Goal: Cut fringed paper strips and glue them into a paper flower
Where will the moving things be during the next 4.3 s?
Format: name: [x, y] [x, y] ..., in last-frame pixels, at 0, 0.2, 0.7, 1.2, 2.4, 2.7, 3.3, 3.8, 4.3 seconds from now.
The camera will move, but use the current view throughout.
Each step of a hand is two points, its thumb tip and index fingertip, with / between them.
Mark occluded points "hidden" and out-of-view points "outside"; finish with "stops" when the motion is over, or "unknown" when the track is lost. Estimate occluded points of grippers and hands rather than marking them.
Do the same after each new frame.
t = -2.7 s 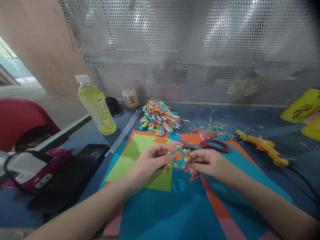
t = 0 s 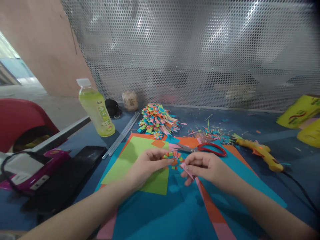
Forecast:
multicolored paper flower: [174, 159] [175, 160] [173, 153] [172, 149] [174, 159] [177, 162] [177, 161] [178, 158] [178, 156]
notched pink paper strip: [187, 171] [187, 171] [190, 163] [188, 168] [187, 176] [188, 179] [190, 176] [192, 169] [188, 176]
left hand: [174, 160]/[172, 157] [177, 165]/[175, 161] [173, 156]/[167, 151] [172, 154]/[167, 150] [172, 155]/[172, 153] [176, 160]/[176, 158] [177, 163]/[175, 160] [176, 161]/[174, 156] [177, 160]/[170, 157]
right hand: [183, 167]/[184, 168] [184, 167]/[185, 167] [185, 161]/[188, 164] [182, 166]/[186, 166] [180, 170]/[181, 172] [181, 173]/[181, 175] [183, 167]/[183, 166] [186, 161]/[187, 158] [181, 170]/[181, 168]

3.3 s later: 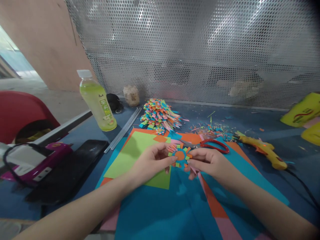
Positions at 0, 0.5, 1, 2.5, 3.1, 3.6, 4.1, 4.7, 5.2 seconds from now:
multicolored paper flower: [180, 156] [181, 153] [181, 151] [183, 149] [180, 149] [178, 146] [176, 144] [177, 146] [151, 120]
notched pink paper strip: [193, 171] [195, 164] [191, 171] [194, 167] [190, 168] [188, 163] [188, 163] [187, 164] [190, 157]
left hand: [181, 158]/[177, 155] [180, 156]/[177, 151] [180, 155]/[173, 152] [183, 158]/[180, 158] [180, 154]/[177, 156] [178, 150]/[177, 152] [176, 148]/[173, 151] [178, 149]/[173, 152] [153, 124]/[148, 124]
right hand: [187, 162]/[186, 161] [190, 156]/[190, 154] [184, 165]/[184, 163] [186, 160]/[185, 163] [186, 160]/[181, 161] [185, 159]/[181, 143] [185, 158]/[182, 146] [185, 160]/[182, 147] [189, 154]/[185, 146]

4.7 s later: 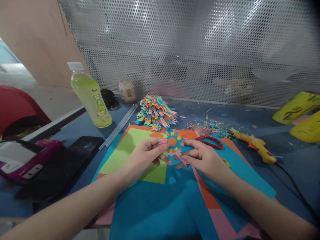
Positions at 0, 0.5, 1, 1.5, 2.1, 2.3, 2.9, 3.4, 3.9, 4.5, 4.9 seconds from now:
multicolored paper flower: [172, 142] [147, 116] [173, 142] [170, 148] [163, 157] [158, 156] [162, 155] [165, 154] stops
notched pink paper strip: [182, 160] [185, 153] [185, 156] [186, 152] [180, 160] [179, 155] [176, 156] [161, 148] [165, 152] stops
yellow hot glue gun: [254, 144] [254, 144] [254, 144] [254, 144] [254, 144] [254, 144] [246, 128] [238, 114] [199, 129] [198, 130] [197, 131]
left hand: [173, 145]/[169, 148] [148, 120]/[144, 120] [172, 145]/[167, 146] [168, 143]/[167, 142] [179, 157]/[179, 161] [177, 153]/[177, 158] [176, 151]/[170, 152] [167, 141]/[170, 141] [171, 144]/[170, 142] [169, 143]/[163, 131] [169, 144]/[164, 133]
right hand: [180, 156]/[178, 143] [184, 150]/[180, 143] [182, 151]/[181, 142] [184, 149]/[183, 141] [180, 158]/[176, 145] [182, 155]/[178, 146] unknown

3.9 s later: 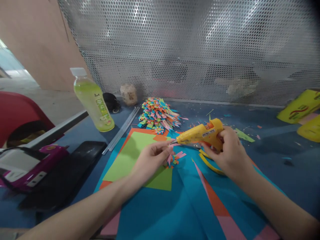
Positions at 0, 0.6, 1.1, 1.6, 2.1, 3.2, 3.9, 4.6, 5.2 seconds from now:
notched pink paper strip: [170, 156] [170, 156] [170, 155] [169, 156] [169, 155] [173, 154] [187, 149] [192, 146] [191, 149]
yellow hot glue gun: [206, 133] [205, 134] [203, 135] [204, 134] [203, 134] hidden [257, 142] stops
left hand: [176, 148]/[175, 145] [174, 147]/[167, 135] [173, 147]/[168, 136] [173, 147]/[167, 135] [172, 146]/[165, 134] [178, 152]/[167, 133] [177, 154]/[168, 128] [171, 163]/[164, 150] [174, 166]/[167, 158]

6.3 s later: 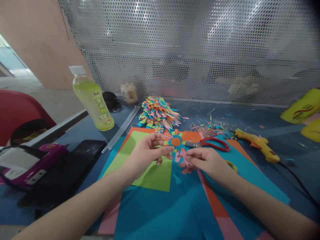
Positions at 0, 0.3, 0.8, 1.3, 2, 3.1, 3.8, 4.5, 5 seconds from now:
multicolored paper flower: [176, 142] [177, 143] [178, 144] [179, 145] [182, 149] [197, 196] [196, 197] [196, 196] [195, 194]
notched pink paper strip: [186, 159] [183, 160] [184, 163] [184, 163] [185, 165] [196, 176] [199, 169] stops
left hand: [175, 149]/[166, 139] [177, 150]/[167, 141] [179, 150]/[171, 144] [180, 153]/[171, 145] [181, 154]/[172, 147] [181, 186]/[183, 191] [177, 184]/[190, 187] [179, 182]/[189, 185] [178, 180]/[187, 183]
right hand: [183, 159]/[181, 162] [182, 160]/[179, 160] [182, 162]/[179, 162] [182, 162]/[180, 162] [183, 161]/[184, 167] [203, 175]/[192, 170] [206, 180]/[199, 182] [203, 175]/[198, 180] [207, 174]/[200, 181]

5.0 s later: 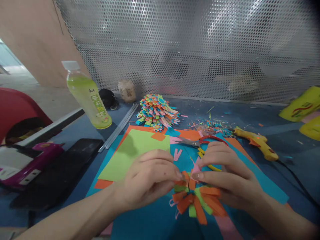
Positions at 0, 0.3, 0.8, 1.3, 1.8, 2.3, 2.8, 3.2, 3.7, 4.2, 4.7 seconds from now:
multicolored paper flower: [193, 195] [194, 191] [193, 186] [191, 181] [185, 172] [184, 171] [185, 168] [183, 165] [181, 164] [181, 159] [179, 155]
notched pink paper strip: [196, 169] [195, 167] [192, 163] [190, 160] [185, 150] [183, 149] [182, 148] [183, 145] [180, 145] [174, 144] [173, 144]
left hand: [176, 181]/[185, 184] [177, 178]/[186, 180] [177, 174]/[180, 170] [177, 170]/[180, 168] [169, 171]/[179, 171] [169, 170]/[178, 169] [168, 165]/[177, 162] [175, 175]/[179, 172] [175, 169]/[181, 165] [170, 158]/[178, 154] [165, 155]/[175, 145]
right hand: [206, 174]/[198, 181] [213, 181]/[189, 175] [224, 186]/[194, 170] [208, 174]/[203, 167] [194, 174]/[191, 159] [195, 166]/[194, 163] [198, 160]/[200, 153] [187, 164]/[187, 152] [190, 160]/[189, 148] [197, 151]/[203, 144] [206, 154]/[210, 147]

